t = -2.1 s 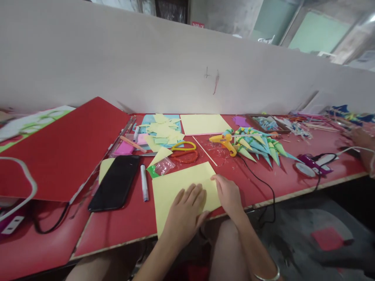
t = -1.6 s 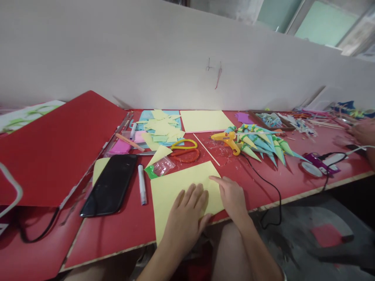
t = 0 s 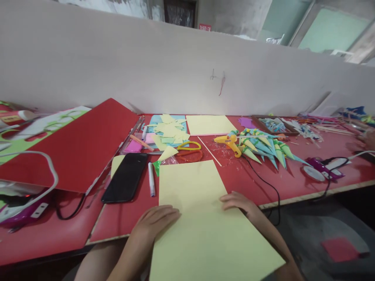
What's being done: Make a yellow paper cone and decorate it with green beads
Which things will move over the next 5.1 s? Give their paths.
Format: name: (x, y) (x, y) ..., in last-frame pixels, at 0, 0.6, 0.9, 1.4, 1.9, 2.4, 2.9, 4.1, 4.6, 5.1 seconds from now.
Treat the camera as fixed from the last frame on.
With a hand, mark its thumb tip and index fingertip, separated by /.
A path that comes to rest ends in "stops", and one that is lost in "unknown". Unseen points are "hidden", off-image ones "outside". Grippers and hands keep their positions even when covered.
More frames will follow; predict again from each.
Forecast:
yellow paper sheet: (199, 212) (200, 191) (195, 193) (195, 193) (194, 193) (191, 193) (175, 165) (179, 192) (179, 199) (179, 201)
left hand: (164, 219)/(178, 214) (177, 210)/(170, 224) (174, 210)/(167, 222) (172, 207)/(163, 225) (169, 207)/(165, 199) (163, 219)/(183, 211) (160, 160)/(155, 140) (175, 162)/(183, 162) (181, 164)/(188, 167) (174, 159)/(183, 172)
right hand: (227, 214)/(222, 212) (227, 194)/(228, 205) (226, 190)/(226, 186) (226, 189)/(222, 182) (226, 190)/(218, 188) (198, 218)/(197, 194) (195, 165)/(190, 163) (183, 146)/(184, 157) (184, 153)/(185, 165) (182, 156)/(183, 168)

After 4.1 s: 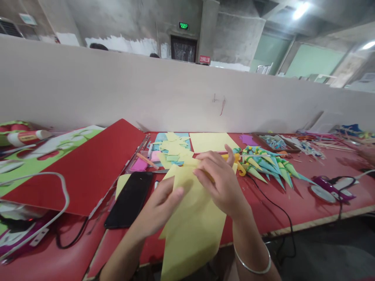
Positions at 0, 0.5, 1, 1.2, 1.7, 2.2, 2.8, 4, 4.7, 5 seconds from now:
yellow paper sheet: (192, 215) (194, 223) (193, 226) (196, 221) (200, 231) (201, 233) (196, 235) (203, 226) (214, 224) (202, 215)
left hand: (188, 183)/(194, 182) (194, 186)/(200, 188) (188, 181)/(195, 193) (184, 180)/(191, 193) (193, 182)/(193, 201) (194, 186)/(188, 207) (191, 184)/(184, 209) (195, 205)/(185, 227) (189, 198)/(186, 211) (191, 185)/(189, 191)
right hand: (196, 168)/(196, 178) (197, 174)/(198, 187) (195, 177)/(197, 189) (196, 175)/(204, 188) (197, 173)/(204, 188) (196, 176)/(208, 191) (195, 176)/(205, 191) (218, 169)/(215, 178) (248, 176)/(241, 185) (224, 176)/(224, 184)

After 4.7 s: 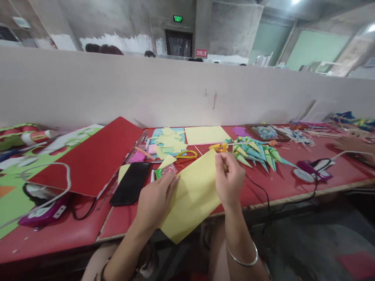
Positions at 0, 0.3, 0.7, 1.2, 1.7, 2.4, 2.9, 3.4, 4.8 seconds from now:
left hand: (175, 178)/(173, 189) (179, 170)/(179, 176) (186, 175)/(184, 176) (181, 178)/(180, 172) (179, 179)/(185, 176) (190, 207)/(197, 194) (172, 214)/(180, 199) stops
right hand: (219, 156)/(215, 165) (208, 162)/(209, 169) (209, 171)/(210, 172) (208, 170)/(210, 170) (209, 170)/(210, 170) (209, 170)/(210, 168) (209, 170)/(210, 168) (182, 249)/(174, 226) (228, 211)/(224, 204)

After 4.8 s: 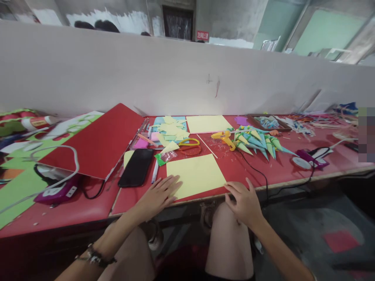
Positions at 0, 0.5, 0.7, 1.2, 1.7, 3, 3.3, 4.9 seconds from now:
yellow paper sheet: (195, 176) (193, 175) (201, 176) (187, 200) (183, 192) (194, 226) (190, 221) (173, 212)
left hand: (175, 196)/(181, 183) (175, 197)/(183, 192) (182, 199)/(185, 195) (169, 191)/(177, 187) (140, 183)/(156, 177) (140, 170)/(142, 173) (172, 194)/(168, 204) (171, 190)/(166, 194)
right hand: (228, 193)/(224, 187) (210, 193)/(203, 187) (195, 196)/(189, 193) (211, 178)/(209, 187) (235, 170)/(228, 166) (208, 192)/(209, 201) (202, 191)/(204, 197) (215, 182)/(209, 169)

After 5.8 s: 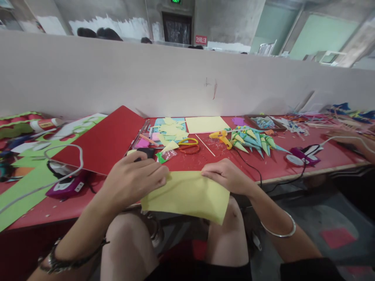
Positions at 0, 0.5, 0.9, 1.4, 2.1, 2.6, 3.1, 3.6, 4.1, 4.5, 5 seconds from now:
yellow paper sheet: (186, 194) (187, 167) (178, 169) (182, 172) (182, 175) (182, 176) (185, 171) (180, 163) (177, 180) (175, 186) (171, 182)
right hand: (201, 174)/(202, 184) (214, 157)/(213, 166) (193, 172)/(198, 165) (177, 203)/(186, 182) (179, 203)/(188, 185) (180, 201)/(189, 187) (190, 177)/(185, 175) (205, 163)/(196, 159) (209, 159)/(200, 161) (215, 156)/(208, 163) (214, 158)/(211, 170)

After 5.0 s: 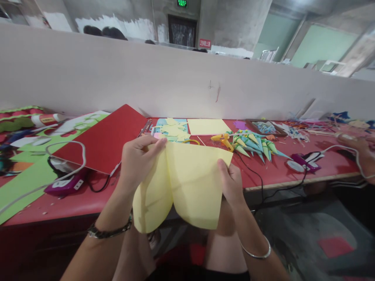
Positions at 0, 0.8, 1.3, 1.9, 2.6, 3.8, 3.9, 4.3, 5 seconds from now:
yellow paper sheet: (175, 183) (185, 170) (188, 169) (186, 168) (140, 167) (151, 172) (149, 167) (168, 176) (182, 172)
yellow paper half sheet: hidden hidden hidden hidden (244, 152) (205, 124) stops
left hand: (165, 141)/(162, 151) (144, 155)/(140, 161) (155, 168)/(158, 165) (147, 163)/(147, 170) (116, 163)/(118, 165) (130, 169)/(134, 171) (131, 164)/(136, 167) (154, 151)/(159, 154) (163, 155)/(165, 157)
right hand: (218, 160)/(214, 173) (233, 152)/(224, 154) (234, 150)/(225, 150) (224, 160)/(219, 164) (254, 152)/(250, 155) (188, 140)/(185, 135) (189, 149)/(183, 138) (189, 168)/(181, 160) (192, 171)/(189, 168)

